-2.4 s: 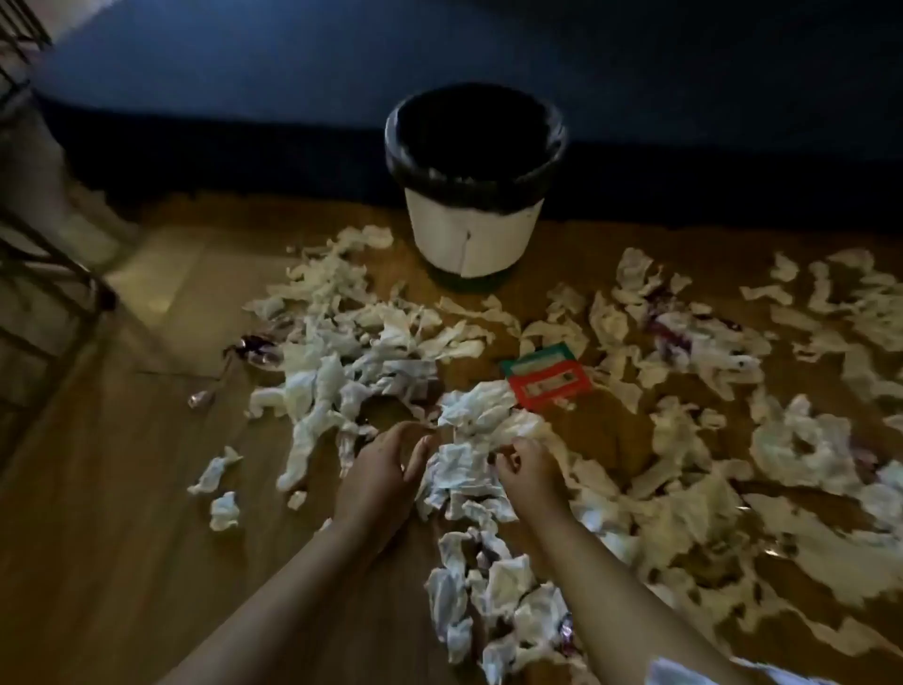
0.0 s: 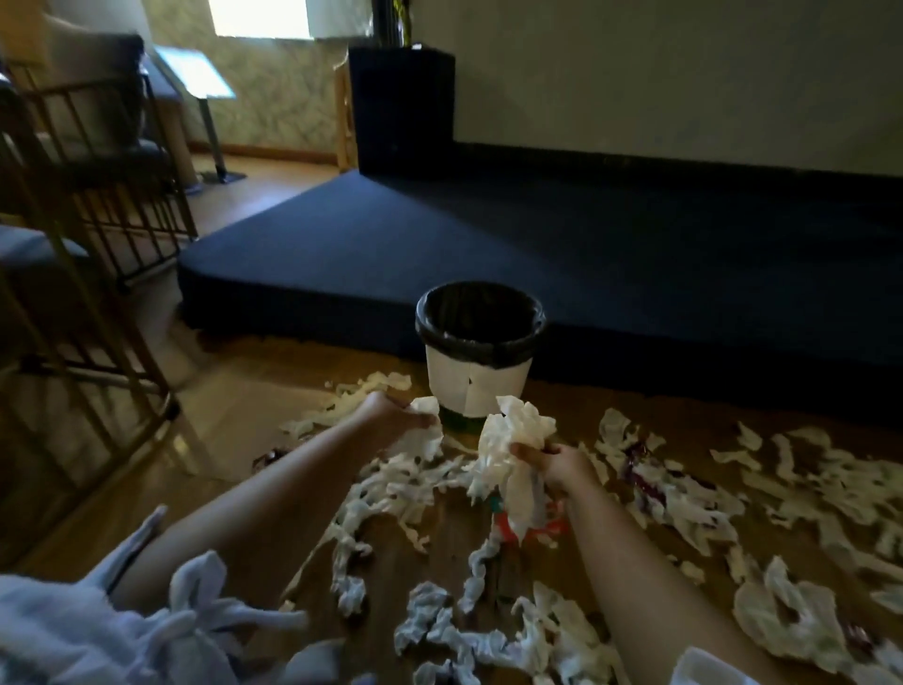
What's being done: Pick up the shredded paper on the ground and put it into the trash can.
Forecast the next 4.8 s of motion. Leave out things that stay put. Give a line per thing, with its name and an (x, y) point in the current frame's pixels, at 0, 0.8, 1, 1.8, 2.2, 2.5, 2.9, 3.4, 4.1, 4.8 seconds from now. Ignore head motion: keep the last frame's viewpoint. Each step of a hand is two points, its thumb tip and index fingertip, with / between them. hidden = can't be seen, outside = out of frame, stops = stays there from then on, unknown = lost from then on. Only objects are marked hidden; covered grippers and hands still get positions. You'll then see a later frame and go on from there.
large wad of white tissue: (512, 455) (492, 316) hidden hidden hidden hidden hidden hidden hidden hidden
small wad of white tissue: (420, 431) (469, 314) hidden hidden hidden hidden hidden hidden hidden hidden
bunch of twisted tissue strips: (494, 643) (494, 643) (494, 643) (494, 643) (501, 597) (499, 569) (437, 542) (397, 470) (397, 444) (449, 314)
bunch of white tissue shreds: (347, 572) (347, 572) (347, 572) (347, 572) (347, 572) (347, 572) (353, 567) (351, 538) (379, 524) (424, 428)
left hand: (443, 414)/(422, 417) (471, 301)/(463, 314) (473, 300)/(469, 308) (451, 607)/(435, 579) (462, 649)/(467, 619) (447, 604)/(453, 597) (362, 535)/(358, 530) (365, 525)/(339, 501) (380, 521)/(376, 509) (419, 410)/(411, 406)
right hand: (509, 442)/(530, 441) (495, 308)/(495, 309) (507, 311)/(509, 316) (545, 596)/(550, 606) (519, 637)/(524, 603) (523, 575)/(533, 557) (458, 578)/(467, 555) (406, 505)/(407, 479) (437, 469)/(444, 453) (481, 310)/(486, 304)

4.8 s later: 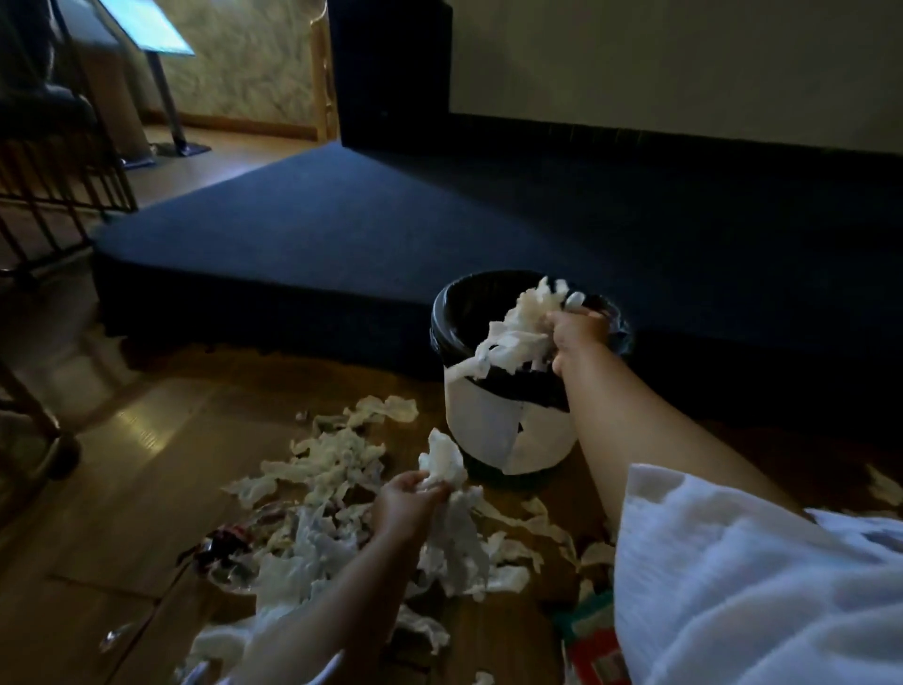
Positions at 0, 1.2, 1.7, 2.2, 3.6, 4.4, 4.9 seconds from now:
red and green packet: (593, 643) (593, 643) (589, 618) (586, 597) hidden hidden hidden
long white tissue piece: (289, 579) (289, 579) (289, 579) (304, 604) (498, 443) hidden hidden
left hand: (447, 487)/(429, 472) (524, 358)/(523, 349) unknown
right hand: (543, 315)/(548, 306) (583, 407)/(578, 393) unknown

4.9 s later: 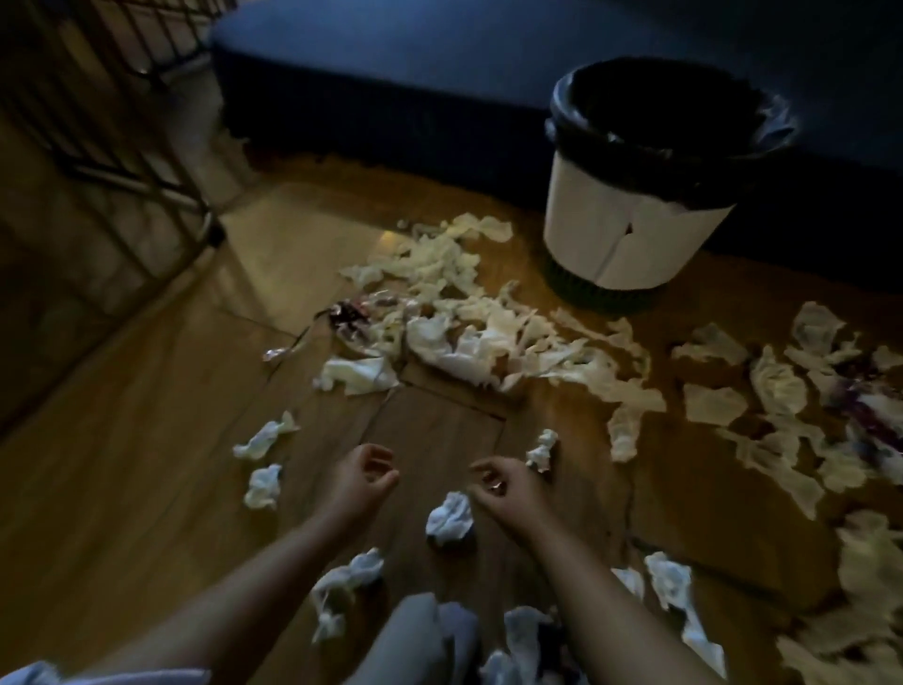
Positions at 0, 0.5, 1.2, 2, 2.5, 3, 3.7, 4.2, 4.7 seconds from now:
small twisted tissue scrap: (542, 451) (542, 451) (524, 459) (516, 463) (589, 421) (586, 427) (729, 89) hidden hidden
curled tissue scrap: (346, 586) (358, 550) (342, 453) hidden hidden hidden hidden hidden hidden
small tissue scrap: (262, 487) (262, 487) (262, 487) (301, 449) (357, 433) (479, 419) (684, 92) hidden hidden
narrow tissue scrap: (265, 436) (265, 436) (265, 436) (289, 422) (365, 406) (473, 382) (687, 56) hidden hidden
left hand: (400, 482)/(395, 462) (360, 541)/(369, 536) (330, 466)/(325, 440) (287, 432)/(278, 422) (355, 420)/(350, 409) (469, 396)/(466, 382) (689, 41)/(658, 61) (691, 207)/(667, 224) (478, 331)/(459, 331)
right hand: (468, 490)/(468, 466) (491, 491)/(489, 487) (520, 464)/(527, 448) (510, 469)/(521, 451) (586, 413)/(596, 412) (585, 437)/(591, 432) (749, 69)/(749, 65) (741, 215)/(729, 201) (556, 366)/(562, 355)

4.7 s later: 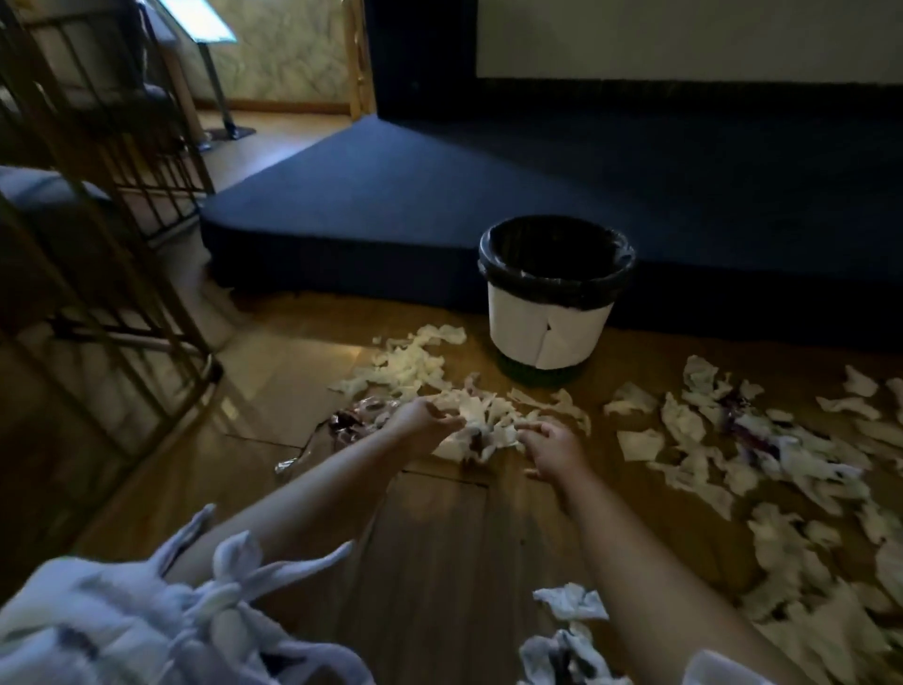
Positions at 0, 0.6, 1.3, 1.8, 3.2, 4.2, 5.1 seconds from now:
clear and dark red plastic wrapper: (353, 421) (353, 415) (354, 409) (366, 422) (437, 274) (537, 235) hidden
crumpled white tissue sheet: (466, 442) (466, 442) (423, 434) (445, 432) (514, 284) hidden hidden
left hand: (462, 416)/(448, 418) (377, 356)/(369, 370) (395, 431)/(388, 404) (397, 425)/(402, 414) (422, 265)/(422, 261) (535, 220)/(529, 217) (403, 445)/(393, 432)
right hand: (516, 431)/(519, 423) (429, 365)/(435, 370) (439, 434)/(439, 418) (461, 435)/(461, 410) (524, 272)/(525, 272) (592, 242)/(592, 237) (500, 465)/(510, 456)

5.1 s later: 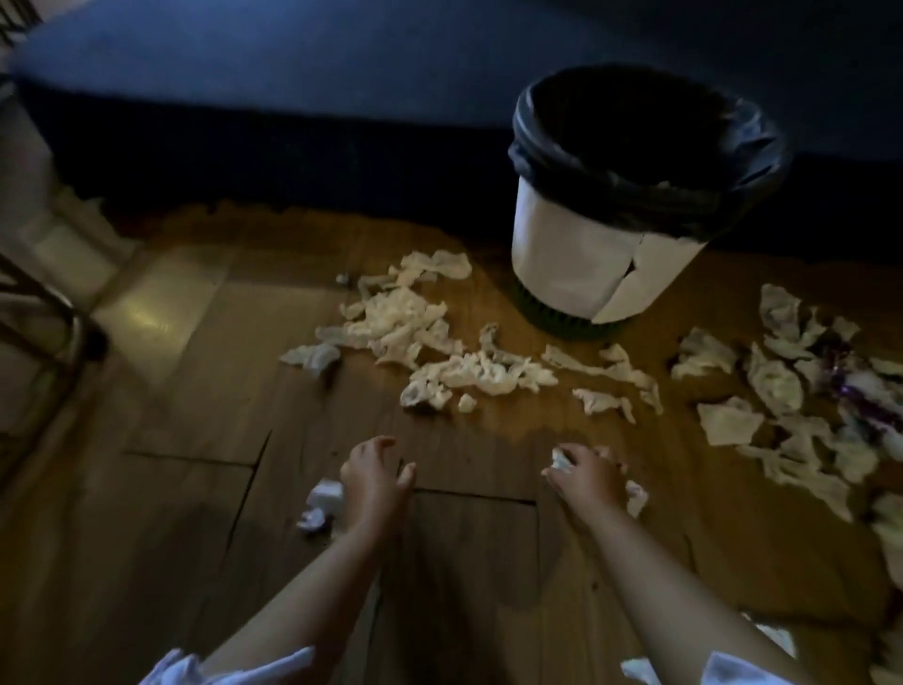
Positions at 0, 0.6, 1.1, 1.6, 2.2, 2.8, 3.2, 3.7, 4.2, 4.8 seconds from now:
folded white tissue piece: (323, 504) (358, 491) (353, 402) (378, 281) hidden hidden hidden hidden hidden hidden
clump of off-white tissue shreds: (398, 322) (398, 322) (398, 322) (398, 322) (419, 317) (436, 343) (413, 315) (433, 222) (505, 147) outside
bunch of small tissue shreds: (564, 460) (489, 416) (456, 425) (491, 336) (499, 344) (551, 371) (482, 307) (579, 125) hidden hidden
left hand: (411, 461)/(392, 436) (368, 498)/(367, 481) (373, 424)/(367, 409) (375, 340)/(371, 328) (420, 309)/(396, 277) (426, 331)/(420, 325) (413, 300)/(395, 301) (438, 196)/(410, 200) (513, 104)/(495, 111) outside
right hand: (548, 467)/(556, 449) (500, 421)/(494, 408) (452, 422)/(452, 405) (481, 344)/(490, 330) (499, 337)/(493, 328) (562, 371)/(559, 367) (490, 307)/(489, 296) (601, 90)/(602, 98) (663, 104)/(652, 111) (778, 93)/(756, 98)

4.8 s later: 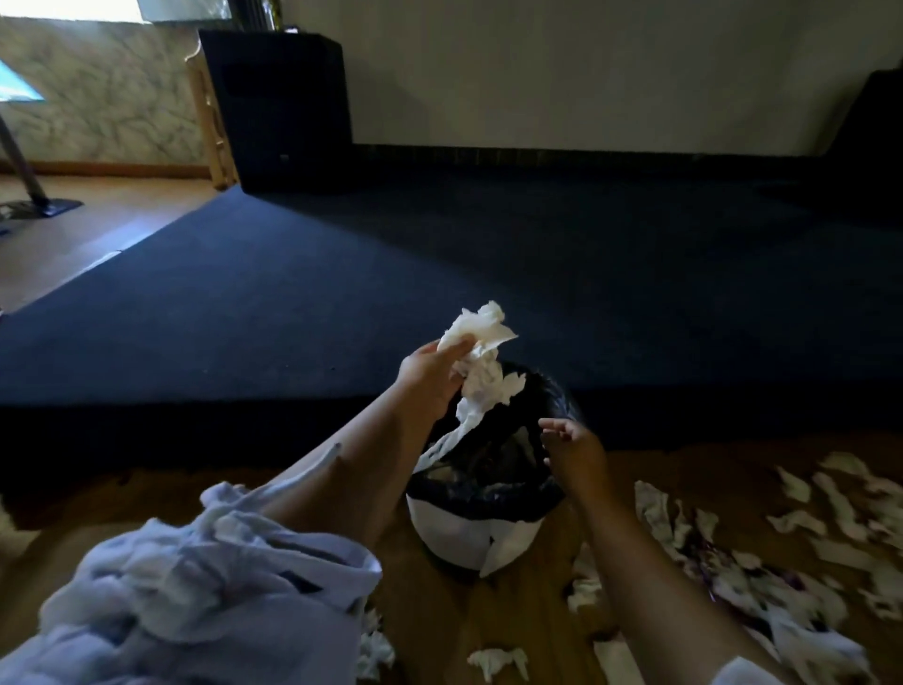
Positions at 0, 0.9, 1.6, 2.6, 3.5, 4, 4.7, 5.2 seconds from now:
clump of off-white tissue shreds: (477, 360) (451, 465) hidden hidden hidden hidden hidden hidden
crumpled off-white tissue scraps: (338, 623) (338, 623) (325, 615) (307, 571) (315, 463) hidden hidden hidden
grayish tissue scrap: (198, 662) (198, 662) (227, 659) (298, 660) (279, 609) (301, 564) (275, 587) (256, 544)
left hand: (469, 340)/(471, 346) (322, 542)/(319, 537) (254, 643)/(221, 640) (316, 679)/(322, 651) (291, 613)/(290, 596) (311, 567)/(306, 543) (283, 583)/(281, 577) (253, 536)/(261, 531)
right hand: (544, 429)/(536, 425) (372, 538)/(360, 534) (354, 599)/(345, 580) (309, 562)/(317, 532) (338, 467)/(336, 450) (418, 422)/(417, 414) (345, 559)/(337, 543) (356, 560)/(348, 547)

